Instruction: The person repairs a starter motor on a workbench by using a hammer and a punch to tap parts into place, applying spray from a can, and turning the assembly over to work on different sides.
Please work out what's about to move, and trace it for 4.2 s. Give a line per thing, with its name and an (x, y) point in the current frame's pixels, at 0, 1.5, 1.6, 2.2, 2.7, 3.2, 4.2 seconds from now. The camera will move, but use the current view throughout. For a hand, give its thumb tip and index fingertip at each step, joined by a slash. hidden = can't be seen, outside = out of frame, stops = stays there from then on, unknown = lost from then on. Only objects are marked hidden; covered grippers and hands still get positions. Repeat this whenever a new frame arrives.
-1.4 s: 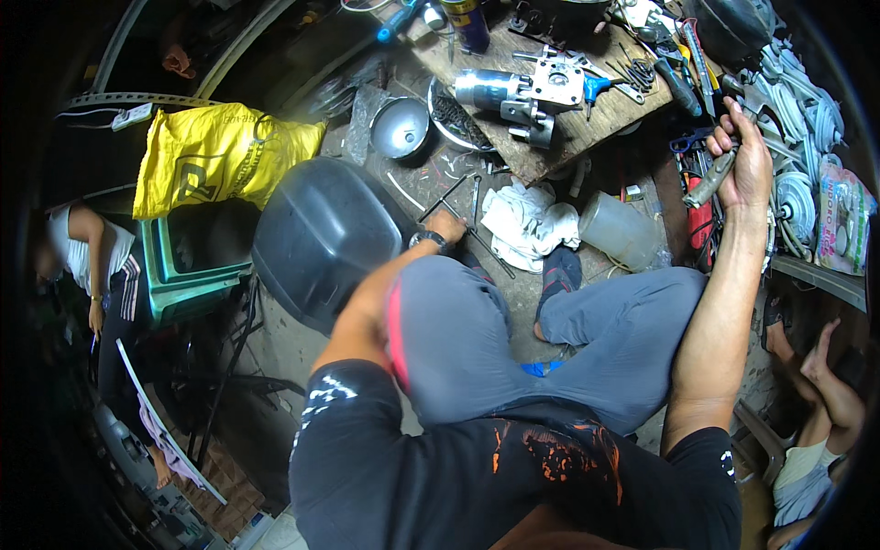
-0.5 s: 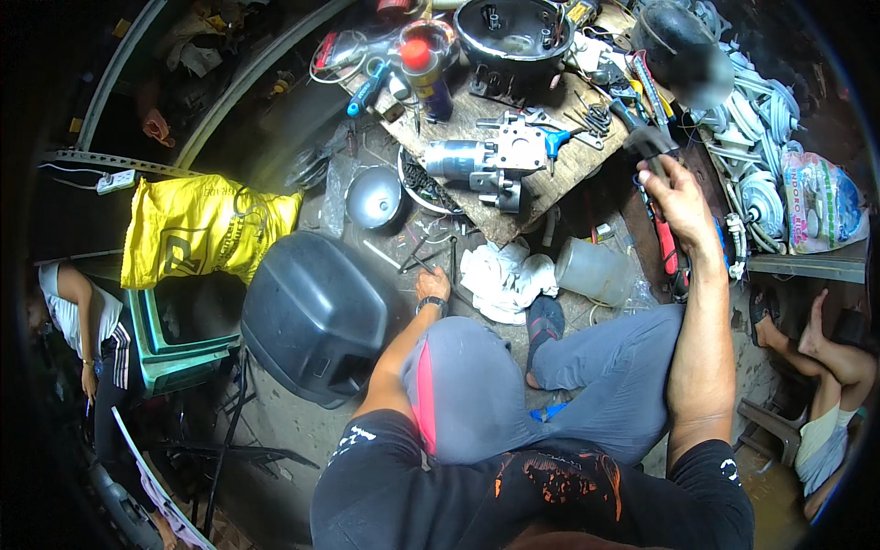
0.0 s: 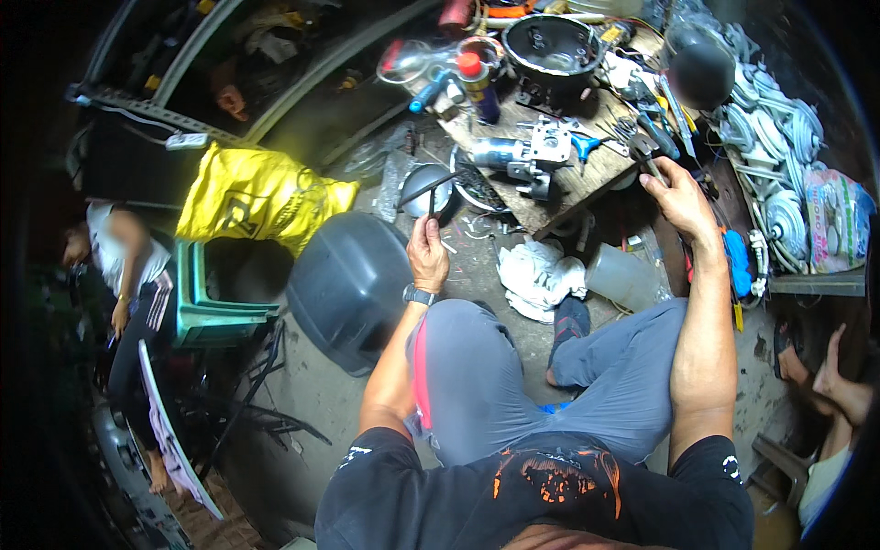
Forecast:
claw hammer: (650, 165) (666, 139) (667, 137) (603, 29) hidden hidden hidden
black T-handle wrench: (430, 220) (485, 124) (483, 126) stops
left hand: (433, 220)/(435, 215) (493, 124)/(488, 122) (494, 126)/(489, 123) (502, 128)/(493, 128) stops
right hand: (643, 177)/(649, 160) (659, 146)/(660, 136) (659, 145)/(662, 133) (625, 72)/(615, 30) (600, 15)/outside (582, 9)/outside outside

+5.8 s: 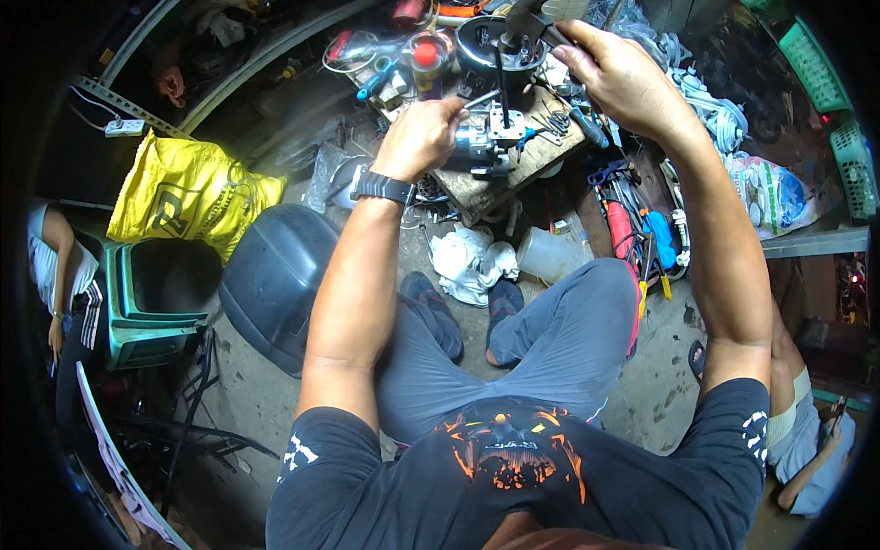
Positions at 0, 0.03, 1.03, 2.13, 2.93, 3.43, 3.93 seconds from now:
right hand: (556, 48)/(563, 37) (558, 46)/(565, 35) (555, 37)/(554, 16) (557, 39)/(558, 20) outside outside outside

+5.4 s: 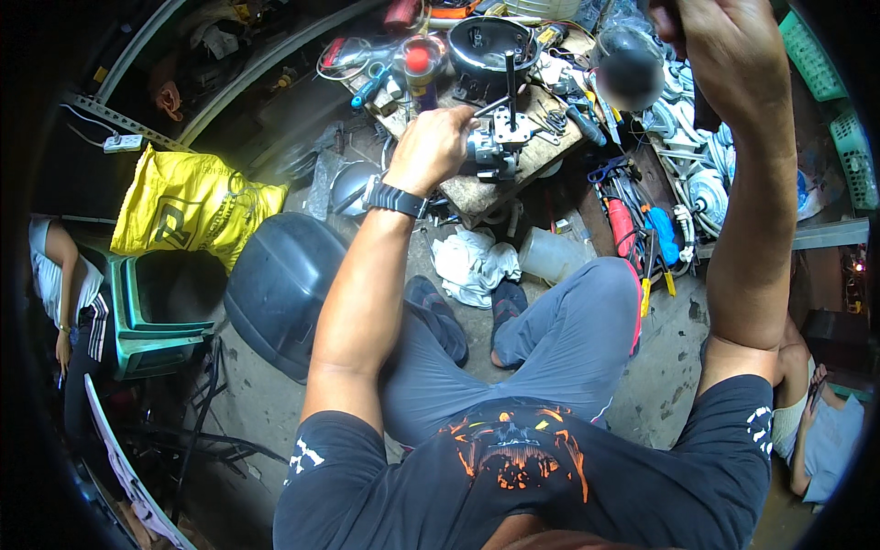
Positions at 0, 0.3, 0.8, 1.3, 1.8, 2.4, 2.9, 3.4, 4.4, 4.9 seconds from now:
claw hammer: hidden (564, 24) (551, 33) (558, 39) (564, 37) (582, 128) (576, 211) (590, 214) (571, 161) (557, 128)
black T-handle wrench: (461, 122) (461, 124) (462, 128) (464, 125) (462, 121) (447, 113) (440, 125) (447, 143) (447, 198) (428, 192)
left hand: (474, 122)/(467, 124) (473, 124)/(467, 125) (474, 125)/(470, 125) (479, 123)/(474, 124) (474, 124)/(469, 124) (456, 115)/(447, 111) (474, 161)/(446, 108) (478, 173)/(451, 151) (485, 185)/(449, 185) (436, 154)/(423, 166)
right hand: outside (579, 40)/(578, 23) (559, 38)/(563, 22) (567, 47)/(566, 26) (571, 48)/(573, 33) (556, 143)/(567, 131) (577, 220)/(580, 209) (592, 226)/(596, 209) (479, 85)/(489, 64) (419, 85)/(441, 52)

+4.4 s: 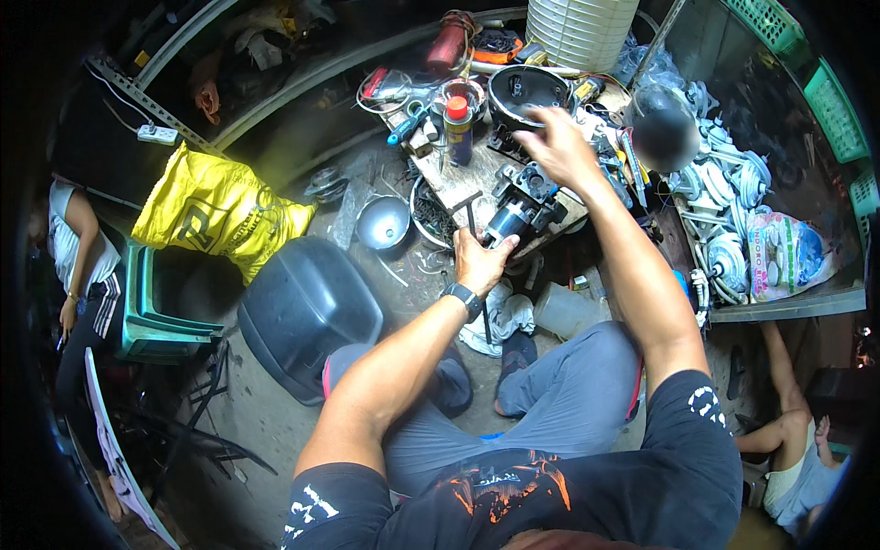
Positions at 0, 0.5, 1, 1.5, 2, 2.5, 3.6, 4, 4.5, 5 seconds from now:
claw hammer: (602, 225) (594, 193) stops
black T-handle wrench: (476, 247) (457, 239) (448, 204) (425, 202) (432, 212) (429, 191) (447, 172) (439, 166) (456, 187) (459, 203)
blue and yellow spray can: (459, 137) (462, 129) (504, 227) (607, 210) (579, 275) (553, 213) (567, 222) (577, 227) (501, 332) (492, 293)
red spray can cap: (458, 107) (460, 94) (478, 178) (432, 153) (440, 175) (426, 191) (441, 185) (433, 186) (464, 223) (467, 236)
left hand: (514, 239)/(479, 234) (470, 203)/(456, 213) (482, 168)/(485, 165) (428, 132)/(435, 143) (449, 143)/(450, 157) (461, 159)/(452, 167) (475, 151)/(468, 158) (476, 152)/(461, 157) (479, 183)/(473, 183) (481, 214)/(479, 203)
right hand: (520, 138)/(532, 117) (461, 132)/(486, 100) (474, 217)/(500, 186) (579, 183)/(599, 150) (580, 237)/(586, 170) (543, 195)/(548, 149) (551, 188)/(562, 142) (568, 191)/(586, 140) (483, 276)/(522, 237) (469, 252)/(502, 198)

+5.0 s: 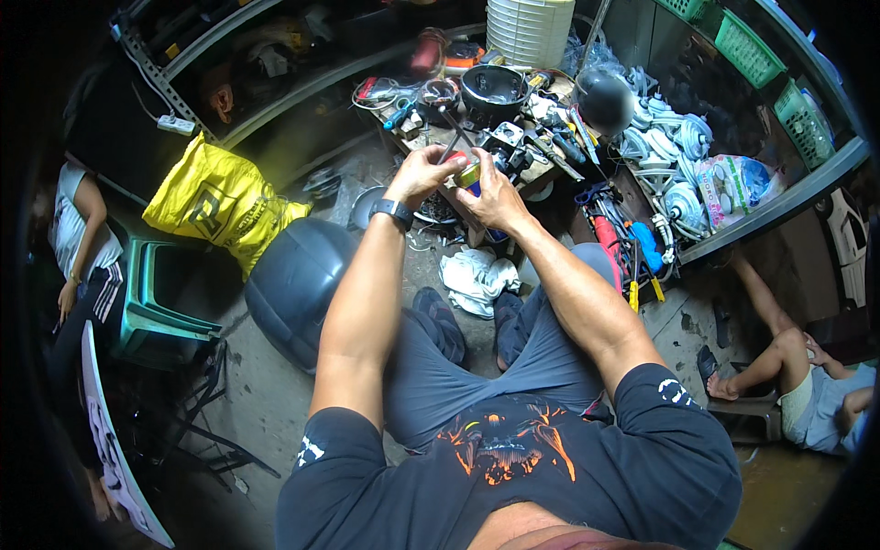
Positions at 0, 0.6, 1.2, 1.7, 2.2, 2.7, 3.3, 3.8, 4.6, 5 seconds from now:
claw hammer: (553, 155) (553, 155) (553, 155) (553, 155) (553, 155) (553, 155) (553, 155) (548, 154) (564, 74) (566, 56)
black T-handle wrench: (444, 157) (386, 127) (392, 120) (398, 116) (430, 126) (465, 128) (469, 130) (452, 145) (441, 151) (440, 153)
blue and yellow spray can: (478, 194) (437, 145) (446, 119) (454, 111) stops
red spray can cap: (455, 161) (432, 127) (444, 107) (454, 96) stops
left hand: (462, 161)/(459, 158) (390, 119)/(391, 118) (396, 118)/(393, 116) (402, 114)/(398, 112) (437, 128)/(432, 127) (469, 131)/(469, 128) (476, 129)/(473, 123) (489, 129)/(486, 123) stops
right hand: (456, 191)/(477, 150) (420, 162)/(438, 123) (426, 133)/(460, 106) (441, 124)/(467, 107) (426, 192)/(452, 163) (465, 178)/(504, 182) (489, 218)/(511, 208) (554, 169)/(562, 157) (577, 96)/(578, 93) (580, 79)/(578, 74)

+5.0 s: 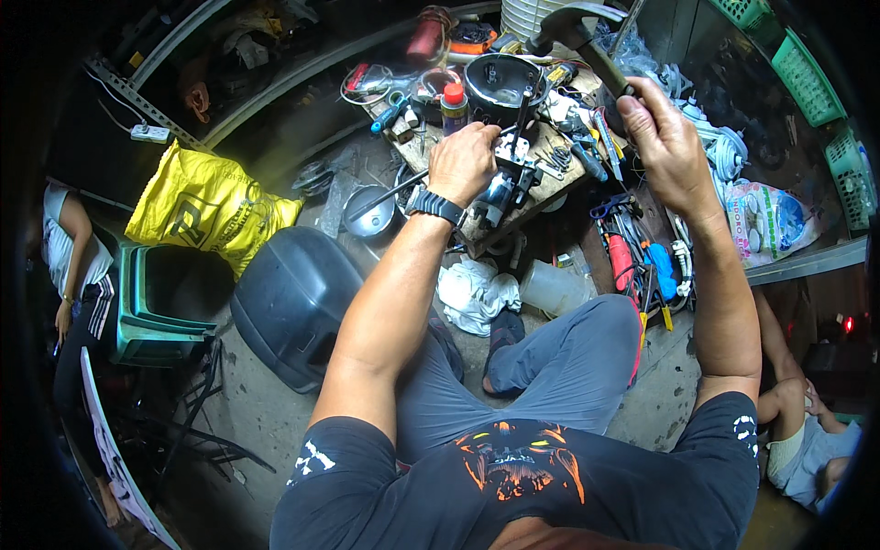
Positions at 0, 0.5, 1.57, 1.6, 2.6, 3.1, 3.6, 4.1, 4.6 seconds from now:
claw hammer: (602, 65) (578, 81) (587, 36) (582, 50) (581, 26) (559, 71) (562, 57) (582, 32) (567, 54)
left hand: (496, 144)/(494, 135) (495, 141)/(495, 134) (487, 140)/(490, 139) (487, 140)/(490, 139) (490, 137)/(487, 136) (492, 137)/(488, 135) (483, 140)/(484, 137) stops
right hand: (621, 103)/(617, 92) (608, 104)/(606, 96) (612, 75)/(610, 64) (605, 82)/(604, 71) (599, 70)/(597, 57) (586, 85)/(586, 76) (589, 80)/(587, 71) (597, 75)/(594, 61) (595, 83)/(592, 68)

